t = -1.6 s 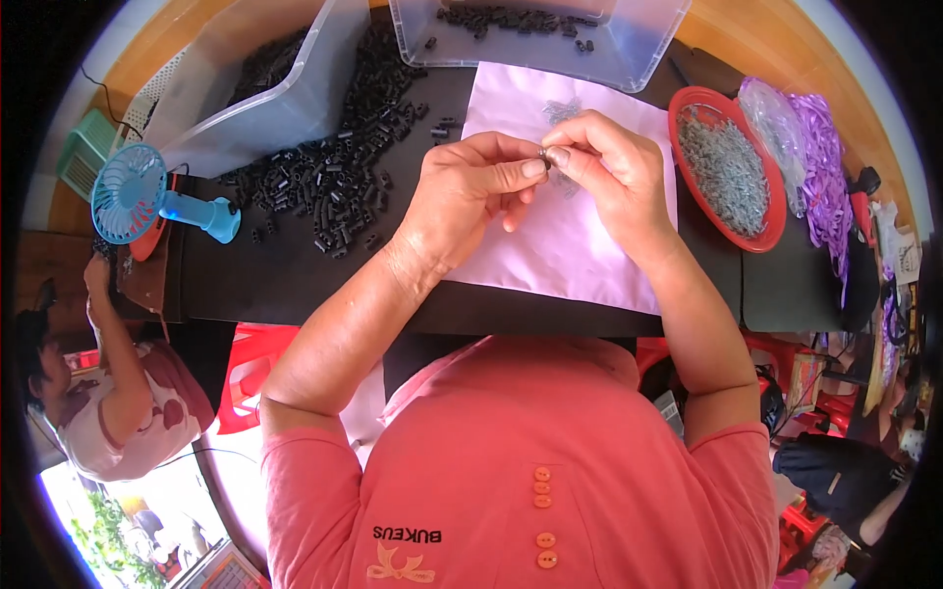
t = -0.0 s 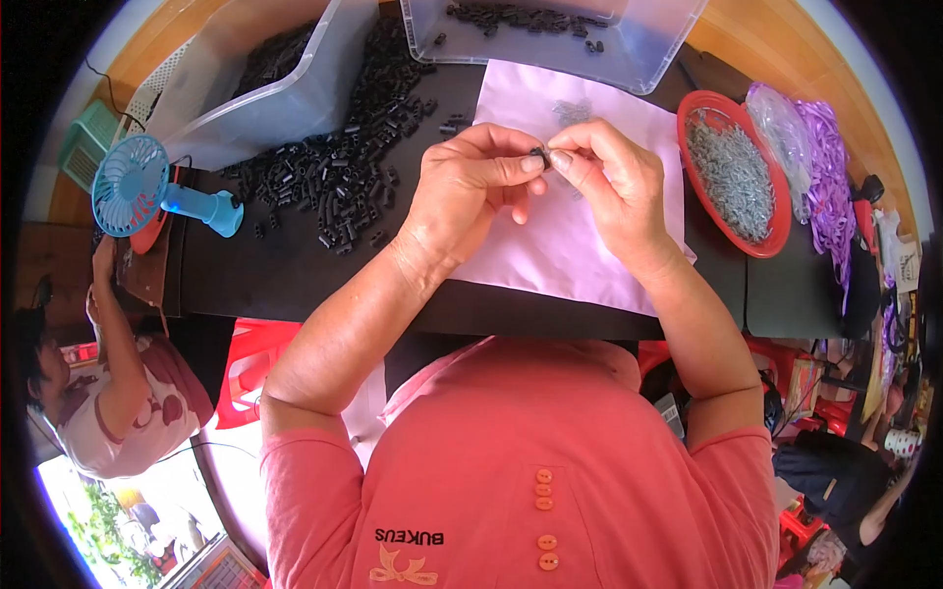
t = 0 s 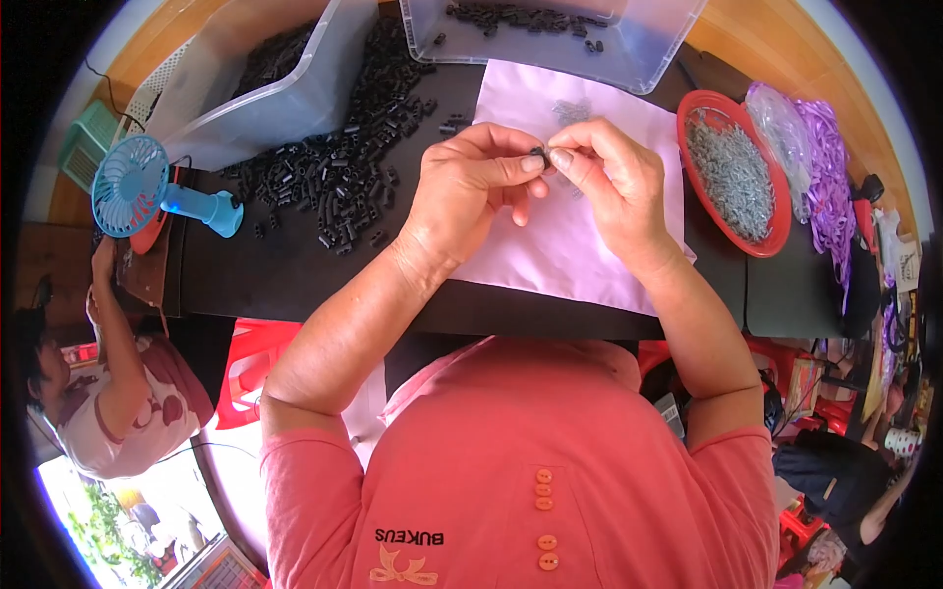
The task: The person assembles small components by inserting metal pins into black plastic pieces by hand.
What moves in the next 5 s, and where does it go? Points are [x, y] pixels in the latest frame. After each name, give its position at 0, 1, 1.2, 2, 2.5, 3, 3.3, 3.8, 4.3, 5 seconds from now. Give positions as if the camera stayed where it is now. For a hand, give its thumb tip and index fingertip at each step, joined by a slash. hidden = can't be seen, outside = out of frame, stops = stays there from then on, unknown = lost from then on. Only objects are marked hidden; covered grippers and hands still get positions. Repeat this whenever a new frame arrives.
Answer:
small black plastic piece: [538, 155] [537, 158] [542, 161] [561, 171] [558, 183] [540, 149] [541, 150] [535, 154] [539, 162] [543, 167]
small black plastic piece: hidden hidden hidden hidden hidden [543, 119] [543, 141] [537, 146] [541, 156] hidden
left hand: [536, 158]/[537, 149] [533, 157]/[532, 152] [540, 166]/[540, 160] [557, 186]/[555, 171] [553, 195]/[552, 181] [537, 164]/[540, 153] [535, 158]/[538, 152] [532, 165]/[531, 156] [537, 169]/[536, 161] [540, 177]/[538, 171]
right hand: [560, 154]/[566, 150] [551, 171]/[543, 154] [539, 158]/[532, 144] [476, 90]/[472, 81] [532, 111]/[523, 104] [553, 110]/[541, 110] [558, 133]/[542, 130] [550, 139]/[538, 133] [557, 156]/[548, 147] [560, 164]/[553, 161]

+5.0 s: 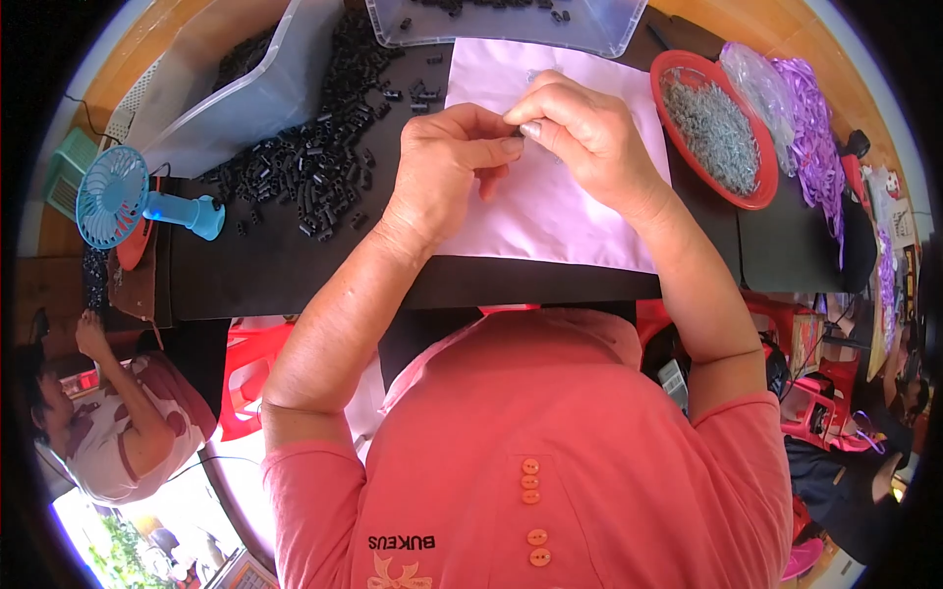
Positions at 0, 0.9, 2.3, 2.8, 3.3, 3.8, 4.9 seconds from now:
left hand: [516, 143]/[513, 138] [502, 132]/[503, 129] [508, 116]/[520, 127] [513, 126]/[513, 126] stops
right hand: [534, 127]/[526, 123] [514, 131]/[512, 115] [512, 136]/[529, 112] [525, 114]/[520, 109] [521, 117]/[524, 112] [527, 119]/[530, 120] [528, 99]/[529, 108]

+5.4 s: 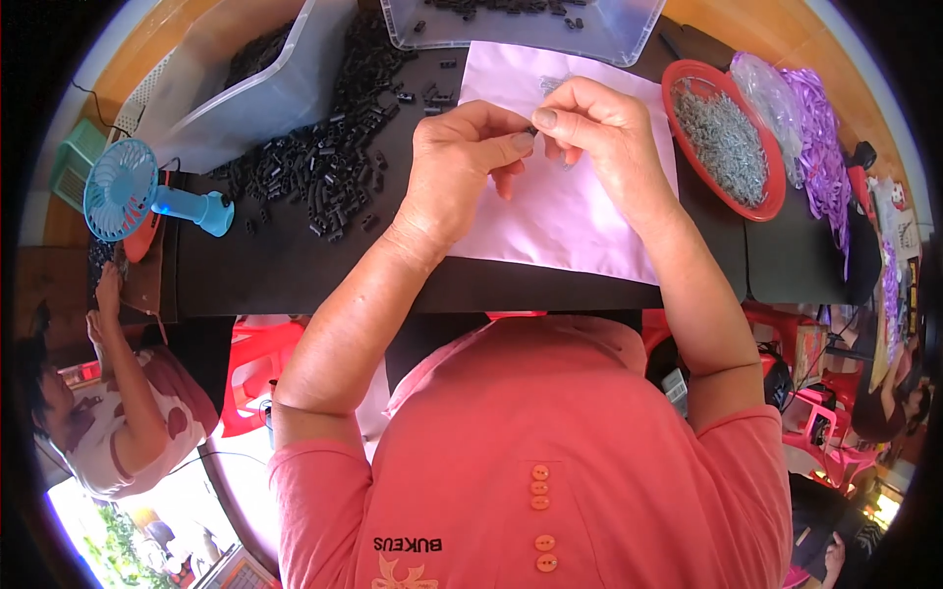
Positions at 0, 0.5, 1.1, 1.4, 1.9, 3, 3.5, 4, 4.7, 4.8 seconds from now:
small black plastic piece: [530, 131] [531, 132] [532, 132] [533, 136] [523, 123] [548, 139] [552, 143] [527, 124] [518, 123] [516, 127]
small black plastic piece: hidden hidden hidden hidden [522, 116] [547, 126] [551, 129] [528, 118] [523, 120] [520, 125]
left hand: [526, 139]/[528, 135] [527, 150]/[529, 143] [523, 135]/[528, 132] [526, 140]/[528, 136] [514, 129]/[519, 129] [509, 117]/[528, 133] [510, 116]/[533, 134] [517, 127]/[523, 128] [511, 124]/[508, 118] [508, 126]/[508, 120]
right hand: [537, 117]/[544, 126] [534, 131]/[552, 132] [539, 118]/[544, 124] [539, 119]/[543, 124] [530, 133]/[531, 117] [527, 148]/[554, 126] [528, 155]/[555, 130] [531, 142]/[535, 120] [538, 120]/[542, 117] [535, 124]/[540, 121]

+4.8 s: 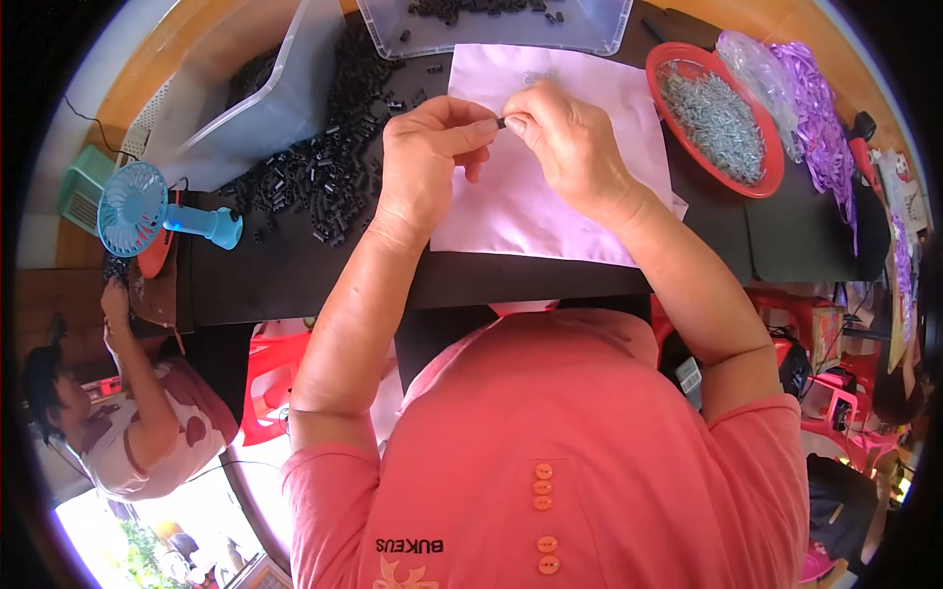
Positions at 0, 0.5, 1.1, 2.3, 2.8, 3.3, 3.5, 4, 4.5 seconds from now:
small black plastic piece: [500, 124] [503, 123] [502, 120] hidden hidden [455, 97] [474, 107] [551, 165] [531, 156]
left hand: [493, 124]/[493, 119] [496, 129]/[497, 133] [503, 128]/[496, 124] [497, 136]/[496, 134] [496, 142]/[490, 141] [440, 106]/[449, 101] [469, 117]/[468, 109] [507, 157]/[517, 144] [522, 166]/[517, 157]
right hand: [518, 119]/[521, 116] [515, 122]/[520, 117] [521, 117]/[530, 114] [506, 119]/[517, 144] [502, 126]/[523, 131] [551, 75]/[551, 84] [529, 109]/[534, 109] [553, 86]/[559, 85] [550, 87]/[555, 83]

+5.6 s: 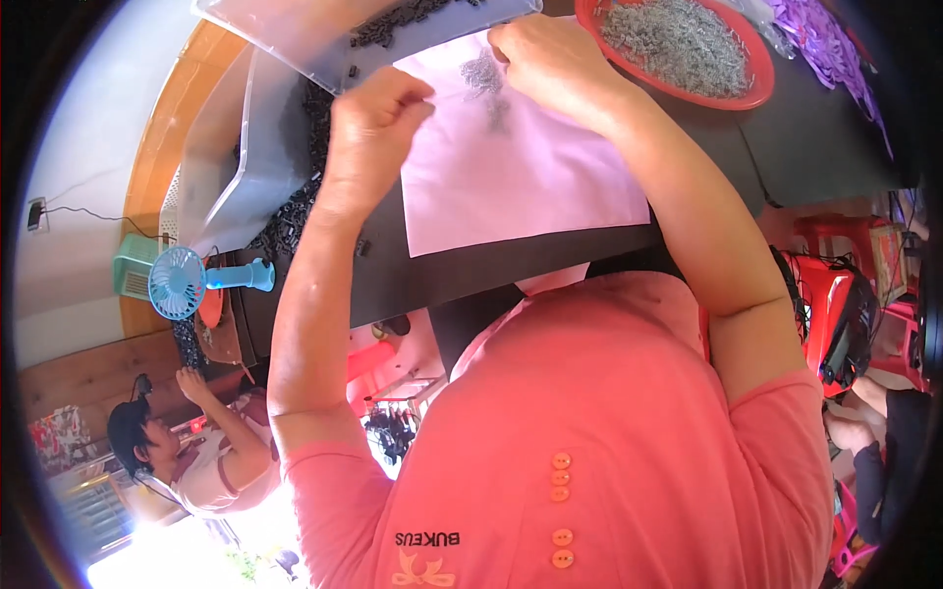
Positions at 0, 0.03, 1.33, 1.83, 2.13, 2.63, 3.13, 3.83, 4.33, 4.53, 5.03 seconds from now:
small black plastic piece: hidden hidden [438, 106] [427, 103] [420, 102] [432, 110] [453, 127] [427, 128] [434, 134] [432, 132] [439, 135]
small black plastic piece: hidden hidden [502, 78] hidden hidden hidden [474, 82] stops
red bowl of metal springs: [675, 46] [675, 46] [675, 46] [675, 46] [675, 46] [675, 46] [675, 46] [720, 60] [779, 131] [780, 131] [790, 112]
left hand: [437, 119]/[439, 109] [441, 124]/[442, 115] [427, 109]/[435, 84] [411, 109]/[417, 86] [407, 98]/[400, 78] [417, 108]/[418, 92] [443, 129]/[447, 116] [420, 128]/[424, 119] [426, 137]/[431, 122] stops
right hand: [518, 66]/[515, 63] [524, 68]/[520, 67] [501, 59]/[495, 56] [491, 68]/[477, 66] [456, 103]/[446, 82] [445, 112]/[445, 101] [616, 95]/[612, 72] [780, 140]/[781, 125] [831, 231]/[831, 212] [832, 230]/[832, 210] [739, 102]/[727, 87]

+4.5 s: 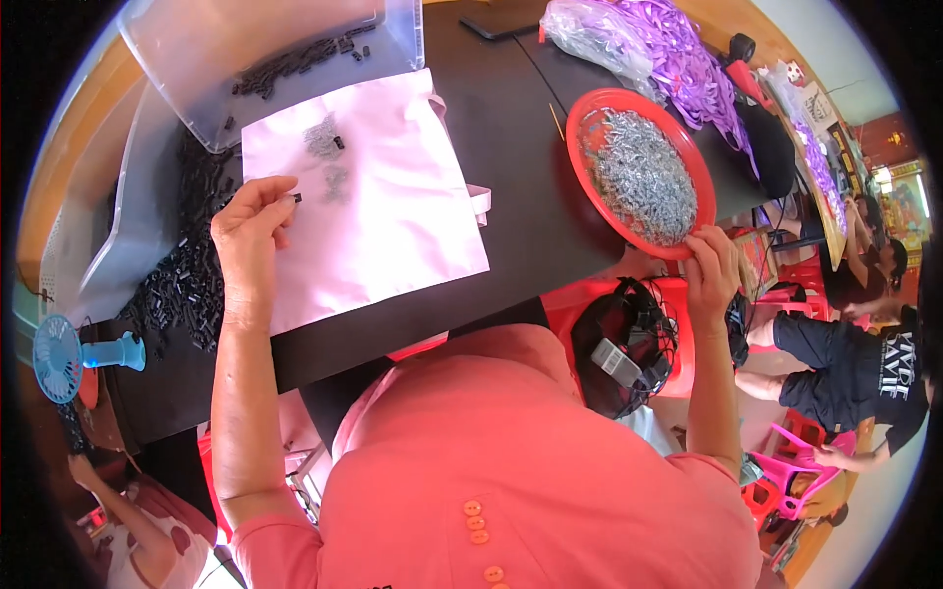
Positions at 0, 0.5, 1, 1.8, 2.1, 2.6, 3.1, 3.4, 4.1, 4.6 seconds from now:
small black plastic piece: [296, 197] [302, 200] [311, 204] [299, 193] [306, 187] [323, 190] [311, 187] [312, 192] [291, 176] [306, 178]
red bowl of metal springs: [641, 174] [653, 156] [653, 156] [653, 156] [653, 156] [653, 156] [653, 156] [653, 156] [637, 147] [598, 120]
wooden toothpick: [557, 121] [557, 121] [555, 117] [556, 250] [568, 265] [343, 192] [419, 106] [475, 94] [479, 105] [479, 105]
left hand: [288, 203]/[295, 184] [294, 203]/[296, 190] [303, 204]/[307, 191] [288, 195]/[294, 181] [289, 188]/[307, 173] [304, 188]/[325, 176] [290, 187]/[309, 172] [299, 193]/[306, 176] [271, 182]/[285, 165] [290, 184]/[296, 166]
right hand: [694, 254]/[694, 238] [603, 155]/[592, 142] [572, 141]/[565, 129] [573, 283]/[569, 260] [592, 279]/[586, 266] [383, 181]/[372, 181] [445, 117]/[443, 117] [498, 91]/[495, 82] [595, 163]/[605, 153] [541, 131]/[555, 119]

